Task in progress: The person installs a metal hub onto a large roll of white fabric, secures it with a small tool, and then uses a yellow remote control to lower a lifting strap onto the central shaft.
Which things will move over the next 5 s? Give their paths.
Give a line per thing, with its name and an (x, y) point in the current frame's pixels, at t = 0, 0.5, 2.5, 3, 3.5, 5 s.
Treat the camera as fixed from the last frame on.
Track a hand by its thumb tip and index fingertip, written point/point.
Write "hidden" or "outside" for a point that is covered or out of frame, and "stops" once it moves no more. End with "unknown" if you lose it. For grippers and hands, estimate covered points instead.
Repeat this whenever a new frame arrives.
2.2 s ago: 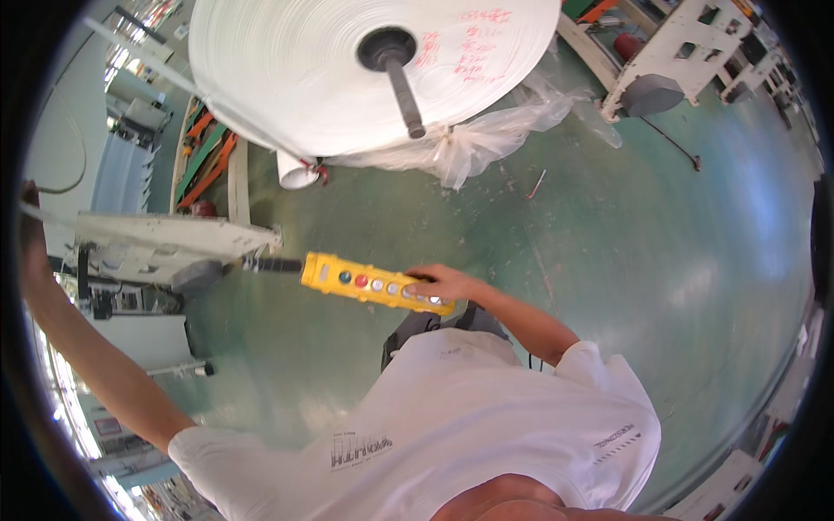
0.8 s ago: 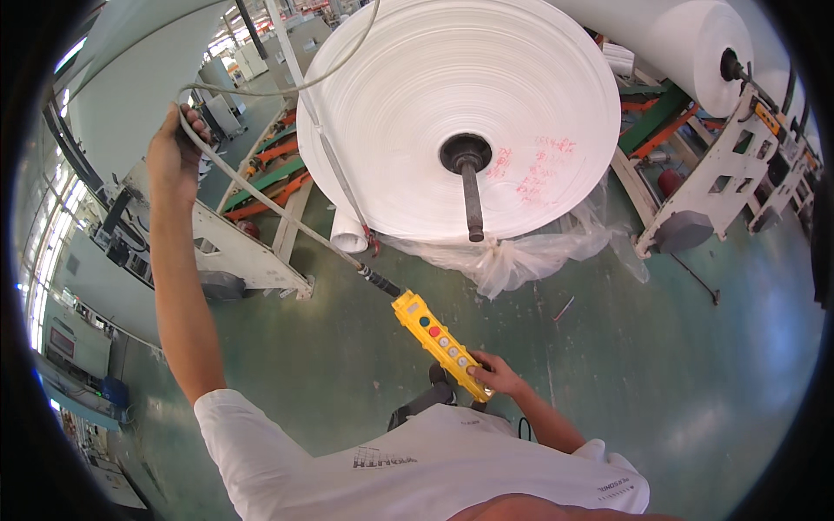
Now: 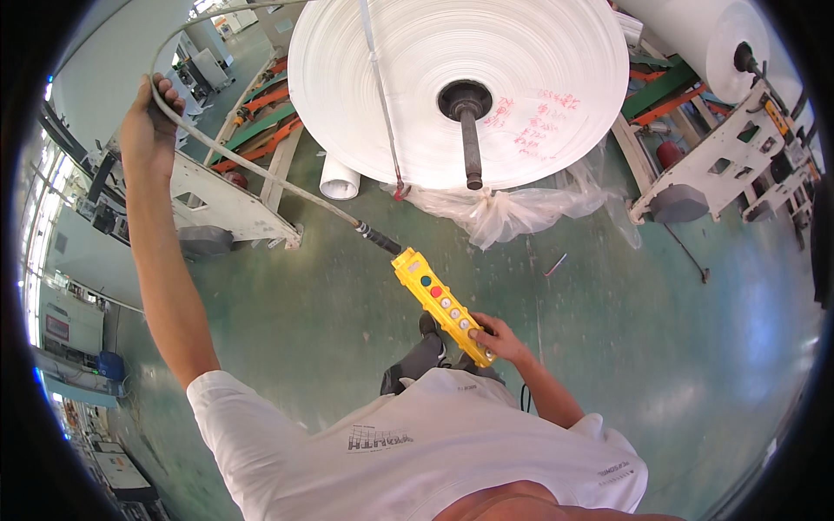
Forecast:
yellow pendant remote control with cable: (443, 302) (439, 304) (425, 303) (431, 305) (435, 305) (457, 345)
right hand: (472, 334)/(467, 317) (472, 333)/(467, 318) (437, 307)/(445, 316) (443, 308)/(443, 319) (450, 310)/(445, 322) (451, 313)/(445, 323)

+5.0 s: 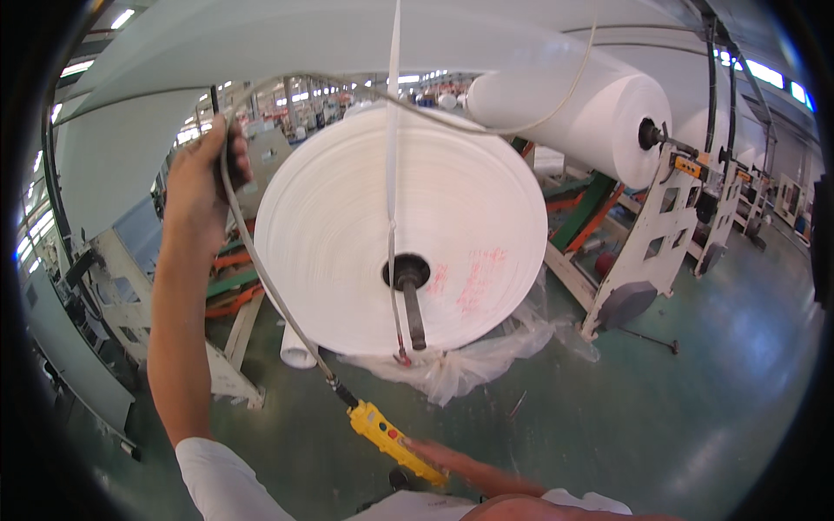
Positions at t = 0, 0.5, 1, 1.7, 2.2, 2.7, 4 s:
yellow pendant remote control with cable: (395, 442) (383, 444) (371, 439) (417, 465) (473, 420) (504, 375) (584, 336)
left hand: (215, 119)/(231, 133) (204, 124)/(224, 133) (232, 171)/(249, 182) (259, 330)/(263, 334) (331, 497)/(334, 500) (374, 378)/(377, 384) (451, 393)/(453, 397)
right hand: (402, 443)/(400, 456) (392, 452)/(394, 458) (402, 455)/(408, 460) (428, 467)/(437, 468) (478, 422)/(473, 430) (509, 376)/(500, 389) (592, 332)/(586, 344)

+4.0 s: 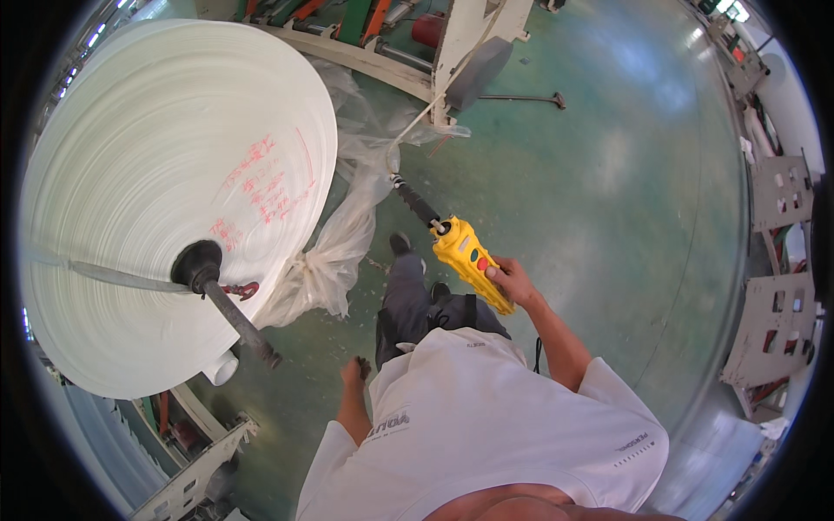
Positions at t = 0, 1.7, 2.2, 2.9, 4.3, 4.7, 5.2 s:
yellow pendant remote control with cable: (473, 264) (231, 337) (217, 353) (224, 374) (236, 367) (242, 350) (242, 354)
light grey lifting strap with red hook: (124, 279) (124, 279) (126, 272) (105, 286) (112, 258) (107, 239) (106, 239)
left hand: (355, 355)/(360, 356) (225, 368)/(230, 366) (189, 282)/(184, 281) (188, 304)/(188, 306) (194, 263)/(196, 258) (195, 252)/(197, 246) (197, 252)/(199, 247)
right hand: (486, 268)/(479, 266) (284, 302)/(280, 305) (285, 338)/(290, 330) (283, 372)/(291, 363) (271, 377)/(284, 369) (265, 358)/(285, 353) (268, 362)/(286, 357)

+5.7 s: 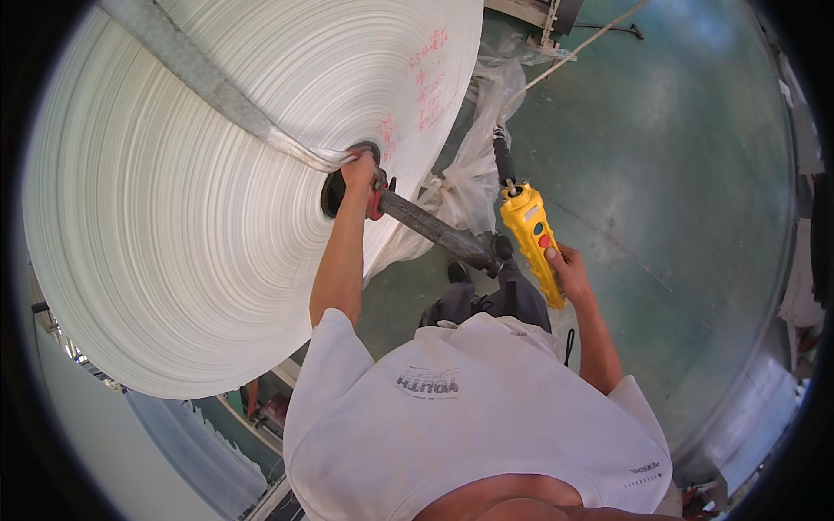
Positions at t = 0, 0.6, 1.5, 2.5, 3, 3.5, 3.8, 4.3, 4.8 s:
yellow pendant remote control with cable: (534, 242) (538, 236) (469, 233) (314, 358) stops
light grey lifting strap with red hook: (248, 115) (256, 114) (307, 106) stops
left hand: (370, 154)/(370, 148) (371, 140)/(367, 141) (392, 240)/(388, 239) (393, 436)/(396, 434) (328, 431)/(331, 428) (278, 400)/(281, 398) (289, 370)/(291, 370) (432, 326)/(432, 324) (609, 230)/(603, 225)
right hand: (547, 251)/(544, 247) (547, 245)/(546, 248) (469, 237)/(472, 239) (412, 278)/(414, 279) (303, 367)/(308, 361) (323, 372)/(329, 369) (408, 419)/(409, 417) (501, 417)/(502, 413) (572, 397)/(572, 396)

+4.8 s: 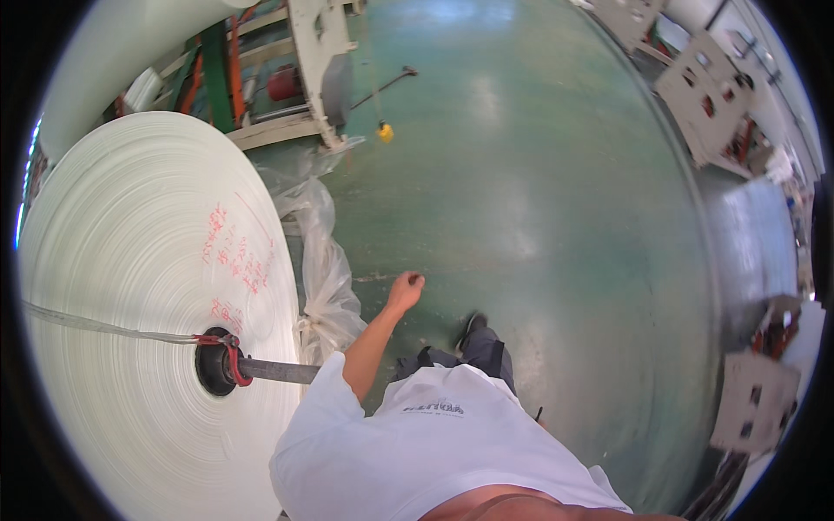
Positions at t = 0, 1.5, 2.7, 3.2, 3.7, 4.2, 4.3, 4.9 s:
left hand: (418, 279)/(415, 278) (226, 152)/(230, 155) (103, 185)/(105, 186) (80, 194)/(82, 195) (71, 206)/(72, 207) (64, 237)/(66, 239) (63, 246)/(65, 249) (63, 308)/(66, 310)
right hand: (525, 418)/(526, 418) (268, 97)/(270, 97) (129, 156)/(130, 157) (115, 171)/(117, 170) (104, 192)/(106, 192) (77, 225)/(78, 226) (79, 221)/(80, 221) (68, 264)/(69, 265)

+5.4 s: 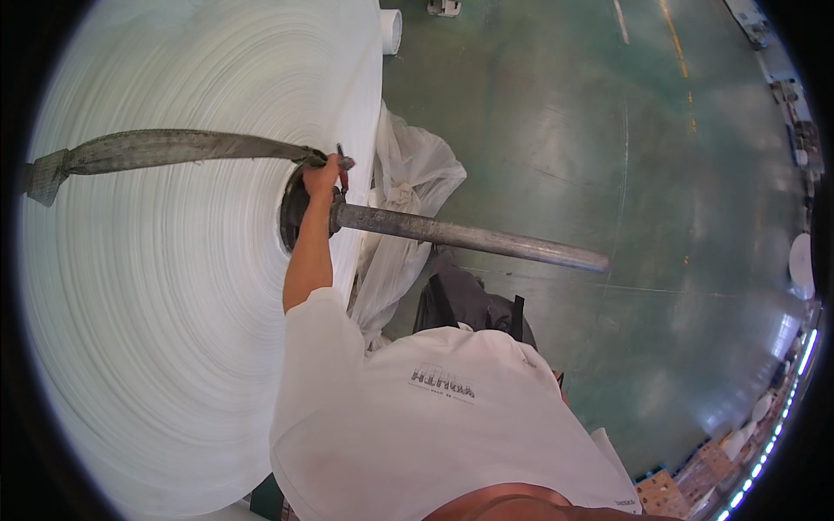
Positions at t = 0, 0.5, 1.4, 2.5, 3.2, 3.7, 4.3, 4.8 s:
dark grey knotted lifting strap with red hook: (189, 145) (248, 53) (177, 159) (225, 192) (225, 192) hidden hidden hidden
left hand: (332, 160)/(325, 165) (299, 208)/(297, 198) (317, 169)/(313, 171) (472, 424)/(474, 423) (387, 450)/(389, 445) (331, 456)/(332, 454) (195, 409)/(197, 406) (189, 393)/(190, 394)
right hand: (536, 367)/(537, 362) (556, 327)/(553, 325) (547, 331)/(545, 329) (535, 282)/(533, 281) (346, 444)/(348, 440) (250, 455)/(249, 451) (170, 386)/(171, 381) (156, 357)/(159, 353)

